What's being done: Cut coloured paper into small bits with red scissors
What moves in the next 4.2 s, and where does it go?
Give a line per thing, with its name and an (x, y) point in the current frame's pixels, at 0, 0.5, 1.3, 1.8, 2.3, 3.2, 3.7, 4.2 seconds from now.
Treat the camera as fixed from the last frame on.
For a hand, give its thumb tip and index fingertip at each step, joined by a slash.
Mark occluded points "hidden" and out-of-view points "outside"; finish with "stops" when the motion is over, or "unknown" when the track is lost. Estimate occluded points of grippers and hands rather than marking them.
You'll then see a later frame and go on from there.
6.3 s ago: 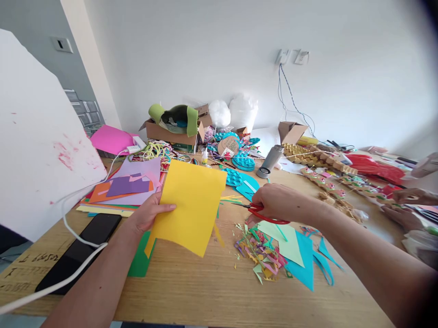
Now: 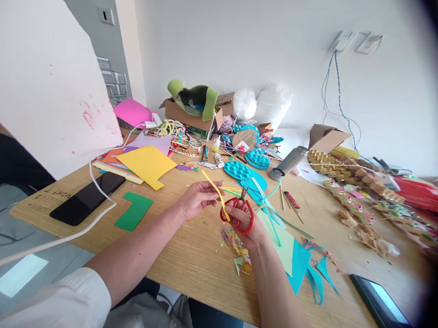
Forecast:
red-handled scissors: (240, 204) (236, 208) (246, 226) (235, 249) (229, 247) stops
yellow paper strip: (218, 192) (215, 188) (219, 198) (225, 202) (227, 206) (225, 208) (225, 210) (227, 212)
left hand: (220, 196)/(224, 185) (220, 193)/(216, 188) (221, 196)/(220, 189) (228, 206)/(228, 193) (230, 211)/(229, 198) (228, 214)/(227, 201) stops
right hand: (226, 207)/(230, 210) (217, 208)/(222, 212) (236, 215)/(228, 229) (223, 236)/(221, 255) (217, 234)/(214, 251) (213, 237)/(214, 256) (213, 237)/(219, 261) (214, 237)/(221, 261)

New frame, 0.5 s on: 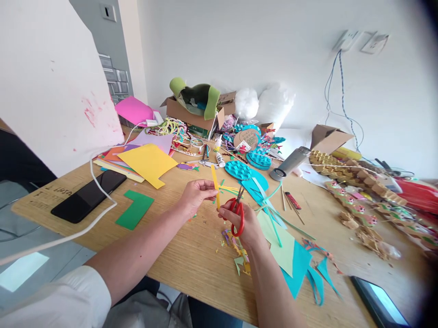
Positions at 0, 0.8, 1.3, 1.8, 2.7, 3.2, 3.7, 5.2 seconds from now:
red-handled scissors: (237, 208) (248, 227) (236, 249) (231, 247) stops
yellow paper strip: (216, 188) (220, 198) (227, 202) (228, 206) (227, 208) (227, 210) stops
left hand: (221, 192)/(218, 187) (222, 196)/(221, 188) (230, 206)/(229, 193) (231, 211)/(230, 198) (229, 214)/(229, 201) (230, 214)/(228, 202) (231, 215)/(230, 203) (228, 217)/(230, 205)
right hand: (219, 208)/(224, 212) (238, 215)/(229, 229) (224, 236)/(222, 255) (219, 233)/(215, 251) (214, 237)/(214, 256) (214, 237)/(220, 261) (216, 237)/(222, 261) (215, 234)/(221, 256)

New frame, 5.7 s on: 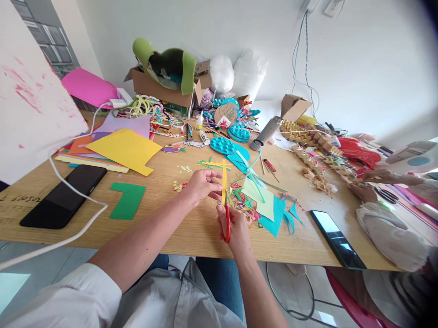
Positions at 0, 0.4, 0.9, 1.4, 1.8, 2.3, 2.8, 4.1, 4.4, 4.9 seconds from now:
yellow paper strip: (224, 182) (225, 184) (225, 185) (225, 186) (225, 187) (224, 190) (223, 193) (223, 195) stops

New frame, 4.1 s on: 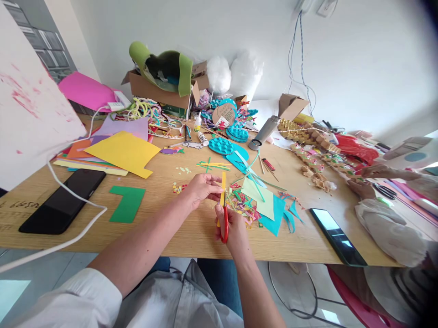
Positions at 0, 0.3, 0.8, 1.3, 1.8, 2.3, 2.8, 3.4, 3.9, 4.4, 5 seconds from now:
red-handled scissors: (225, 213) (225, 213) (225, 213) (225, 212) (225, 211) (239, 211) (242, 210) (243, 209) (246, 210) (247, 209) (274, 205)
yellow paper strip: (222, 196) (222, 197) (222, 197) (222, 197) (223, 197) (218, 192) (220, 190) (221, 185) (224, 192) (223, 189) (241, 197)
left hand: (225, 190)/(223, 182) (224, 190)/(223, 182) (226, 190)/(223, 182) (225, 190)/(223, 182) (224, 191)/(223, 182) (220, 184)/(217, 175) (220, 183)/(217, 174) (220, 181)/(218, 172) (214, 180)/(222, 168) (219, 179)/(227, 175) (236, 197)/(235, 190)
right hand: (216, 204)/(218, 224) (216, 204)/(218, 223) (215, 204)/(217, 223) (215, 203)/(216, 221) (215, 202)/(217, 221) (236, 198)/(224, 217) (223, 204)/(226, 206) (225, 204)/(229, 206) (231, 201)/(227, 205) (230, 200)/(231, 206) (256, 196)/(256, 204)

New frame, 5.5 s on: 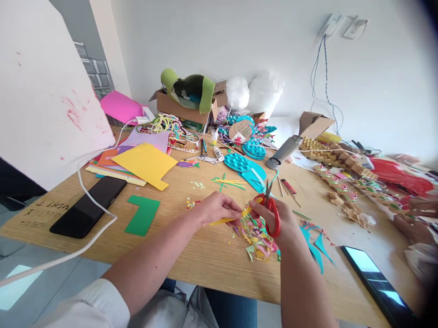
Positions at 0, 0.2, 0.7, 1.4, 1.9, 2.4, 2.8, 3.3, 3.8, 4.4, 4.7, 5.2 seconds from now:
red-handled scissors: (268, 204) (259, 191) (252, 193) (253, 183) (223, 179) (213, 193) (211, 195) (214, 199) (226, 223) (229, 230) (234, 235) (243, 212)
yellow paper strip: (229, 219) (229, 213) (220, 209) (216, 200) (189, 197) (189, 193) (190, 195) (189, 197) (202, 211) (203, 218) (209, 218) (214, 199)
left hand: (249, 217)/(242, 215) (244, 208)/(238, 207) (240, 201)/(234, 205) (235, 193)/(226, 196) (208, 180)/(202, 184) (204, 179)/(200, 183) (205, 182)/(201, 184) (209, 183)/(205, 188) (223, 202)/(219, 205) (229, 208)/(223, 212) (231, 214)/(226, 219) (218, 200)/(212, 203)
right hand: (248, 203)/(253, 211) (241, 190)/(247, 199) (236, 189)/(238, 200) (235, 181)/(237, 181) (212, 173)/(209, 182) (202, 190)/(210, 204) (198, 192)/(207, 206) (200, 193)/(209, 209) (215, 209)/(215, 230) (218, 215)/(217, 237) (224, 217)/(221, 241) (232, 198)/(227, 216)

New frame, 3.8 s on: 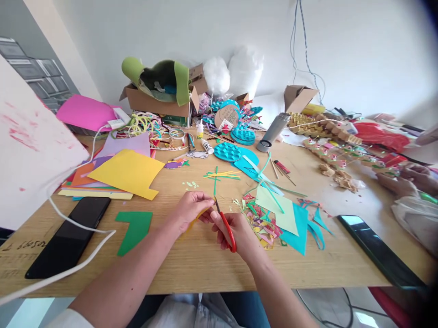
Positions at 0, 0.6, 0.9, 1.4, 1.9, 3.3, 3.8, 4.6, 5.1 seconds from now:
red-handled scissors: (224, 223) (229, 230) (235, 234) (240, 209) (210, 173) (197, 191) stops
yellow paper strip: (197, 217) (200, 224) (206, 222) (208, 200) (188, 180) (163, 176) stops
left hand: (218, 202)/(214, 206) (225, 208)/(220, 213) (228, 213)/(224, 219) (213, 201)/(207, 204) (187, 175)/(184, 171) (181, 173)/(179, 174) stops
right hand: (210, 211)/(214, 232) (215, 218)/(219, 239) (222, 218)/(223, 242) (226, 197)/(225, 215) (194, 178)/(198, 176) (182, 187)/(192, 204) stops

